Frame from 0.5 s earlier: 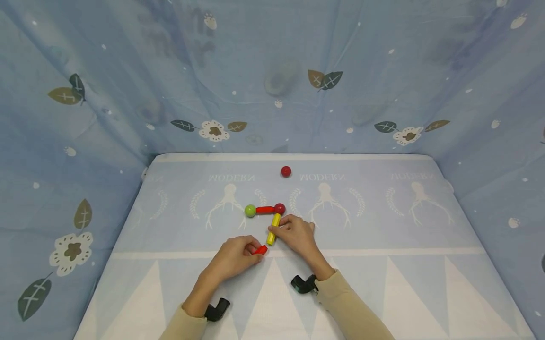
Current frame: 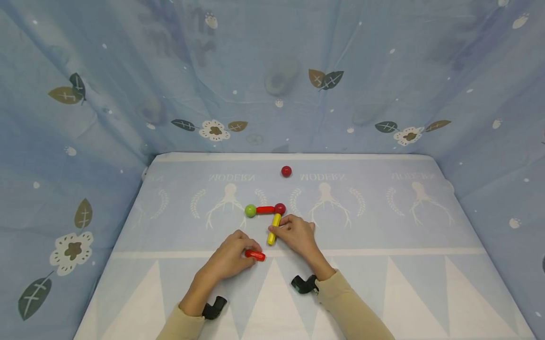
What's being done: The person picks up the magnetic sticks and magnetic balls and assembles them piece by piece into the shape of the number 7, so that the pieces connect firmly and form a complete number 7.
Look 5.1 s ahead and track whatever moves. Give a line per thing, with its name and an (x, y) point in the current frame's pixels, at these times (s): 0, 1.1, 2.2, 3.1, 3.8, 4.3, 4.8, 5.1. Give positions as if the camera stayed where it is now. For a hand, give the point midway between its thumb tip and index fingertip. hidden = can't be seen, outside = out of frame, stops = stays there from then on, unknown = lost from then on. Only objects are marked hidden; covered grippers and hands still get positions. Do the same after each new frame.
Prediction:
short red magnetic stick: (255, 255) (252, 254) (261, 255) (266, 254) stops
left hand: (255, 258) (252, 246) (260, 244) (264, 244) (263, 236) (265, 186) (280, 167) (285, 169)

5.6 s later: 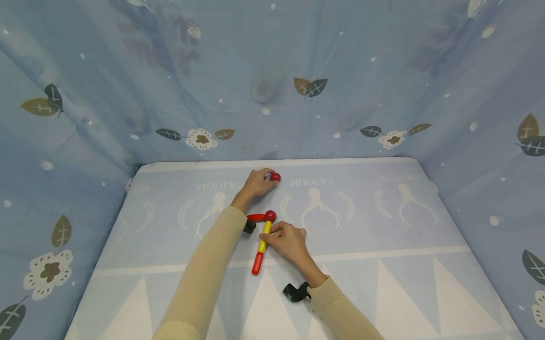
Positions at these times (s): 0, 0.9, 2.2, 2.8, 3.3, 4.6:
red magnetic ball: (275, 178) (274, 178) (248, 236) (244, 262) (246, 284) (253, 282)
left hand: (273, 177) (273, 179) (247, 238) (244, 264) (245, 288) (251, 286)

